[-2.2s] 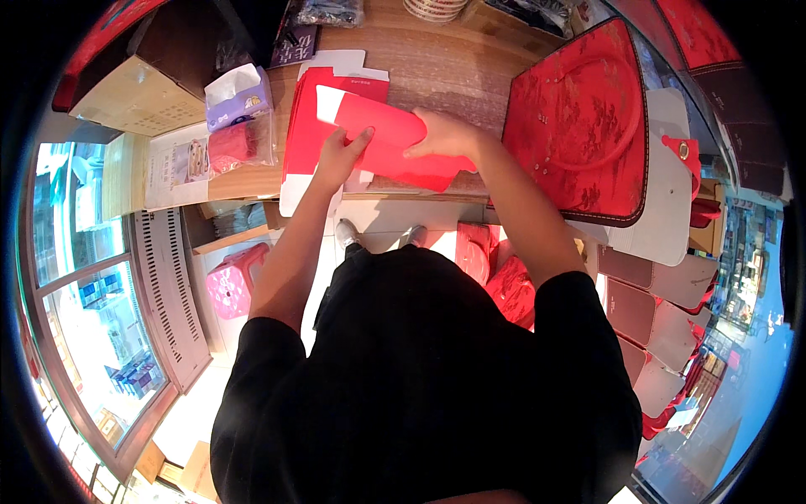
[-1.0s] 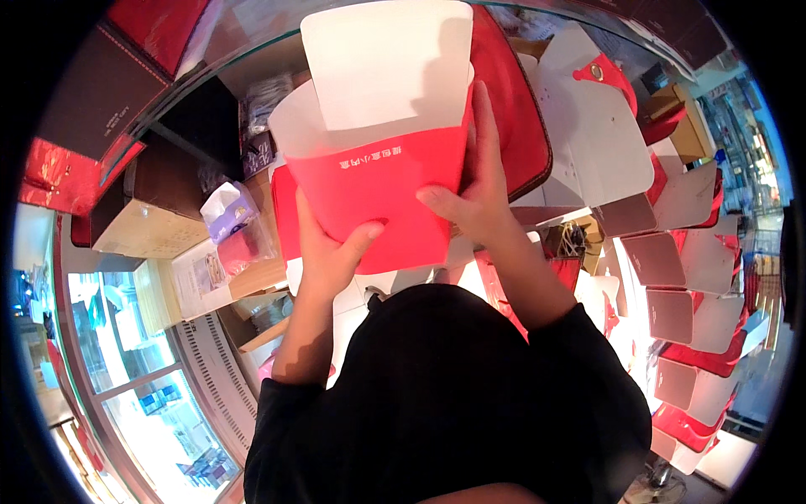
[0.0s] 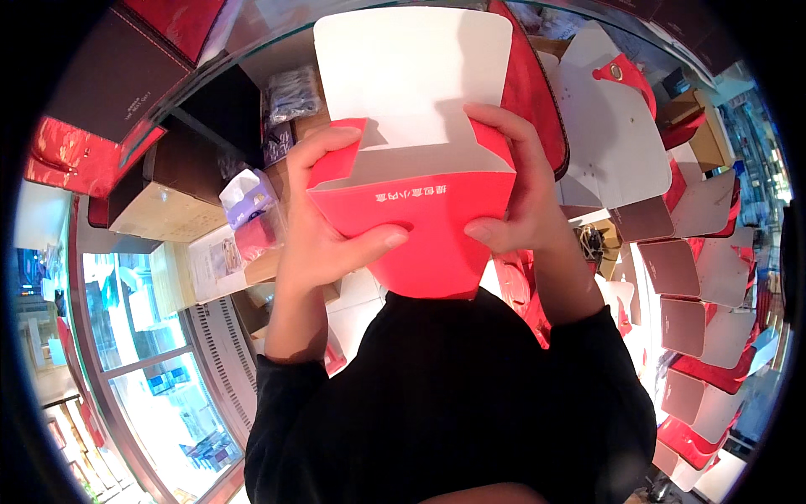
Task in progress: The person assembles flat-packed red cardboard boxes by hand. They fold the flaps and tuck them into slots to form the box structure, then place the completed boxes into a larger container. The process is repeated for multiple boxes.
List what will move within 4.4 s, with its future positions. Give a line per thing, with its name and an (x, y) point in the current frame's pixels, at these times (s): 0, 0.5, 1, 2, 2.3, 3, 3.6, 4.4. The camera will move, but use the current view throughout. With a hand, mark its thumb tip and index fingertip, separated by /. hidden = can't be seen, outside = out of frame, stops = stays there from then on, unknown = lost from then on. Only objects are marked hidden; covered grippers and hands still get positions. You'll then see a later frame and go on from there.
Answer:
red cardboard box: (416, 208) (415, 196) (411, 193) (432, 177) (427, 178) (410, 179) (399, 193) (404, 205)
left hand: (406, 236)/(340, 131) (380, 187)/(351, 140) (375, 174)/(345, 135) (402, 171)/(383, 121) (401, 180)/(386, 130) (372, 151)/(359, 130) (353, 158)/(353, 161) (364, 167)/(358, 168)
right hand: (460, 235)/(470, 114) (452, 177)/(457, 134) (453, 179)/(449, 127) (445, 162)/(453, 97) (444, 179)/(445, 124) (453, 148)/(443, 105) (456, 129)/(448, 101) (442, 159)/(430, 120)

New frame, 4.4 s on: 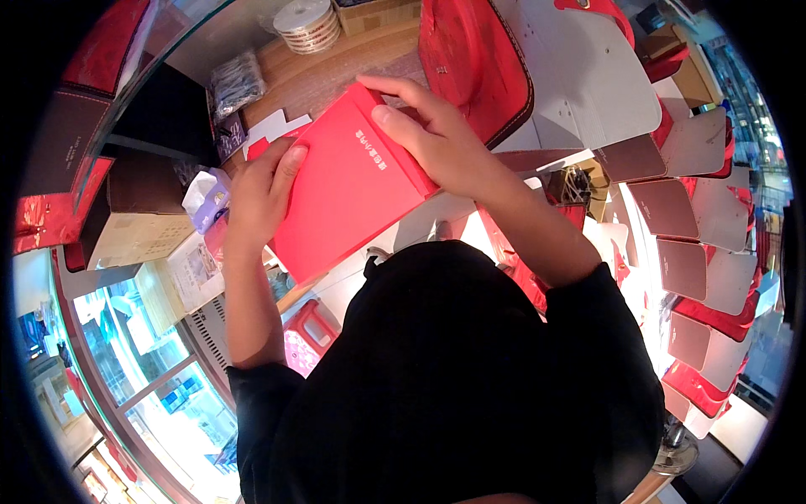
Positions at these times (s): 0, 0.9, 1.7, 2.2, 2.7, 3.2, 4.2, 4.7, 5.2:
red cardboard box: (350, 179) (346, 180) (357, 204) (300, 179) (321, 204) (335, 205) (339, 184) (340, 195) (330, 188)
left hand: (300, 147)/(299, 148) (312, 151)/(303, 149) (327, 165)/(315, 156) (258, 187)/(225, 168) (288, 195)/(230, 147) (274, 194)/(256, 151) (325, 170)/(289, 116) (294, 167)/(292, 134) (273, 154)/(278, 126)
right hand: (380, 121)/(362, 80) (376, 167)/(369, 84) (378, 164)/(377, 109) (386, 207)/(382, 151) (341, 181)/(322, 90) (359, 153)/(357, 109) (367, 170)/(337, 122) (367, 138)/(335, 115) (340, 150)/(307, 100)

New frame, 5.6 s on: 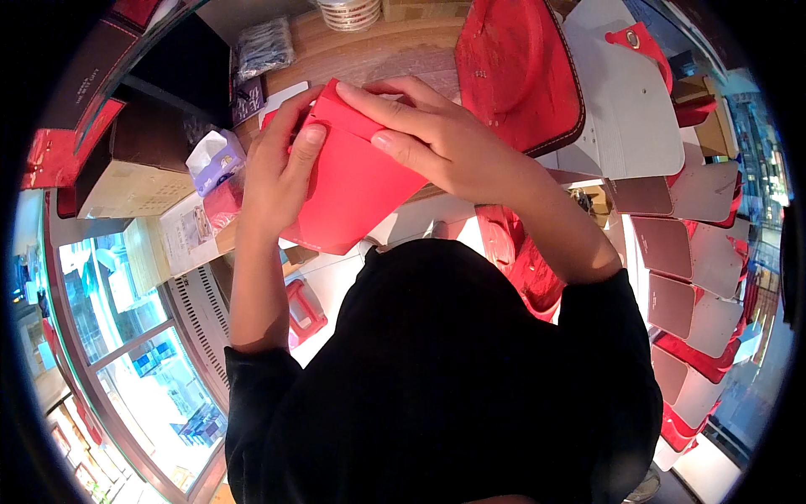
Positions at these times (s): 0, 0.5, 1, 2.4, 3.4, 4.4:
red cardboard box: (353, 174) (355, 173) (352, 158) (642, 185) (549, 62) (506, 93)
large red gift case with handles: (560, 91) (560, 91) (560, 91) (560, 91) (555, 117) (541, 91)
left hand: (319, 121)/(320, 93) (326, 124)/(325, 95) (303, 107)/(303, 81) (555, 179)/(628, 169) (507, 117)/(529, 51) (507, 115)/(543, 58)
right hand: (385, 138)/(347, 90) (380, 145)/(346, 98) (381, 159)/(365, 80) (638, 276)/(739, 242) (587, 97)/(581, 56) (500, 102)/(492, 74)

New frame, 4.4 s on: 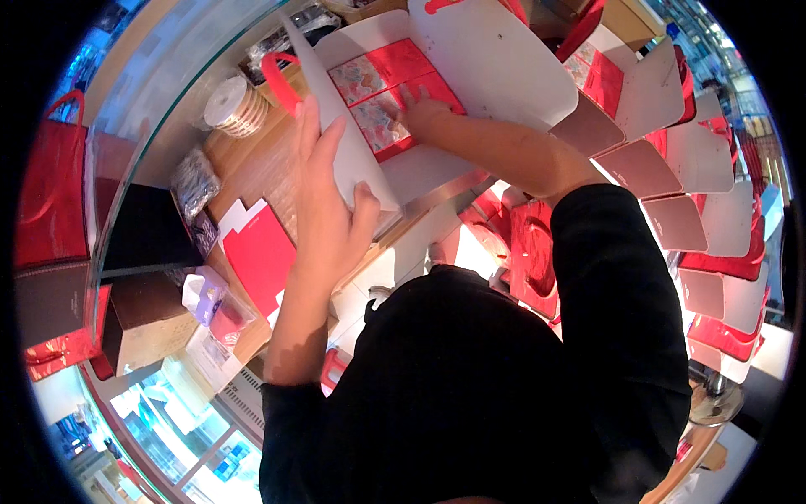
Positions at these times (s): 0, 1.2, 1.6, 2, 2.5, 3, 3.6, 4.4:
red cardboard box: (262, 256) (265, 256) (277, 257) (279, 261) (280, 249) (247, 284) (244, 311) (271, 305)
large red gift case with handles: (409, 113) (426, 79) stops
left hand: (357, 186)/(345, 117) (301, 323)/(293, 315) (267, 258)/(252, 254) (263, 251)/(269, 247) (272, 260)/(258, 261) (265, 285)/(217, 260) (251, 323)/(172, 277) (261, 338)/(180, 295)
right hand: (403, 129)/(383, 106) (301, 232)/(307, 227) (313, 221)/(294, 212) (315, 243)/(290, 219) (313, 247)/(298, 212) (300, 283)/(273, 192) (299, 313)/(250, 169) (295, 311)/(201, 219)

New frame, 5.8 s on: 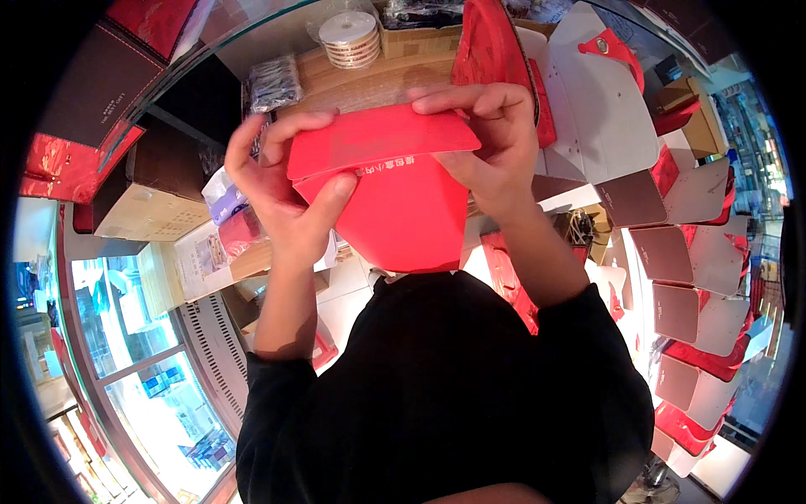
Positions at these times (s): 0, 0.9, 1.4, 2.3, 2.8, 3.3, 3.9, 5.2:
red cardboard box: (393, 189) (392, 174) (392, 154) (383, 177) (380, 176) (377, 175) (371, 179) (374, 194)
left hand: (357, 175)/(289, 125) (360, 154)/(320, 94) (364, 141)/(329, 95) (343, 153)/(327, 134) (328, 154)/(320, 141) (326, 158)/(318, 147) (332, 155)/(320, 143) (358, 169)/(338, 149)
right hand: (431, 154)/(439, 109) (425, 163)/(413, 105) (422, 142)/(414, 80) (420, 146)/(411, 98) (453, 103)/(417, 103) (409, 135)/(412, 76) (411, 145)/(406, 94) (404, 162)/(417, 112)

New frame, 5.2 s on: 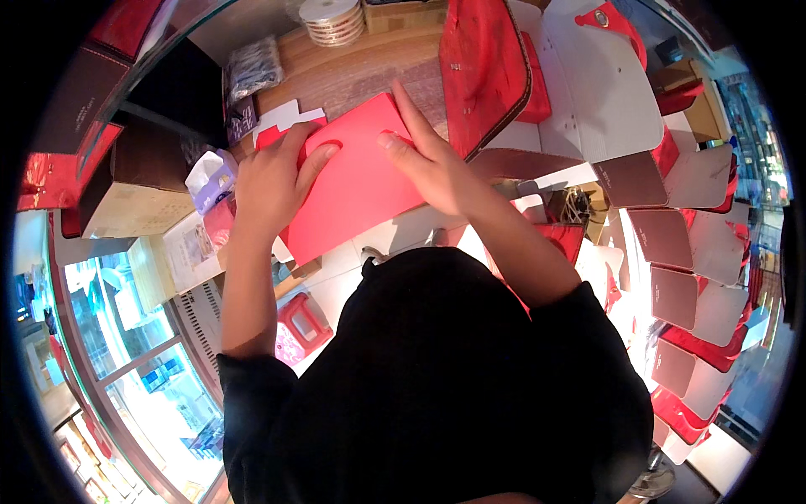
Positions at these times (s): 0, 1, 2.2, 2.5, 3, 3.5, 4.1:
red cardboard box: (353, 176) (330, 189) (356, 190) (353, 169) (339, 189) (380, 202) (386, 142)
left hand: (335, 151)/(315, 131) (316, 205)/(261, 148) (307, 167)/(288, 128) (325, 149)/(300, 101) (359, 135)/(341, 72) (448, 137)/(411, 94) (384, 129)/(355, 54)
right hand: (384, 142)/(398, 88) (353, 152)/(353, 67) (396, 139)/(386, 104) (395, 146)/(380, 108) (390, 152)/(364, 87) (451, 151)/(438, 84) (440, 114)/(428, 50)

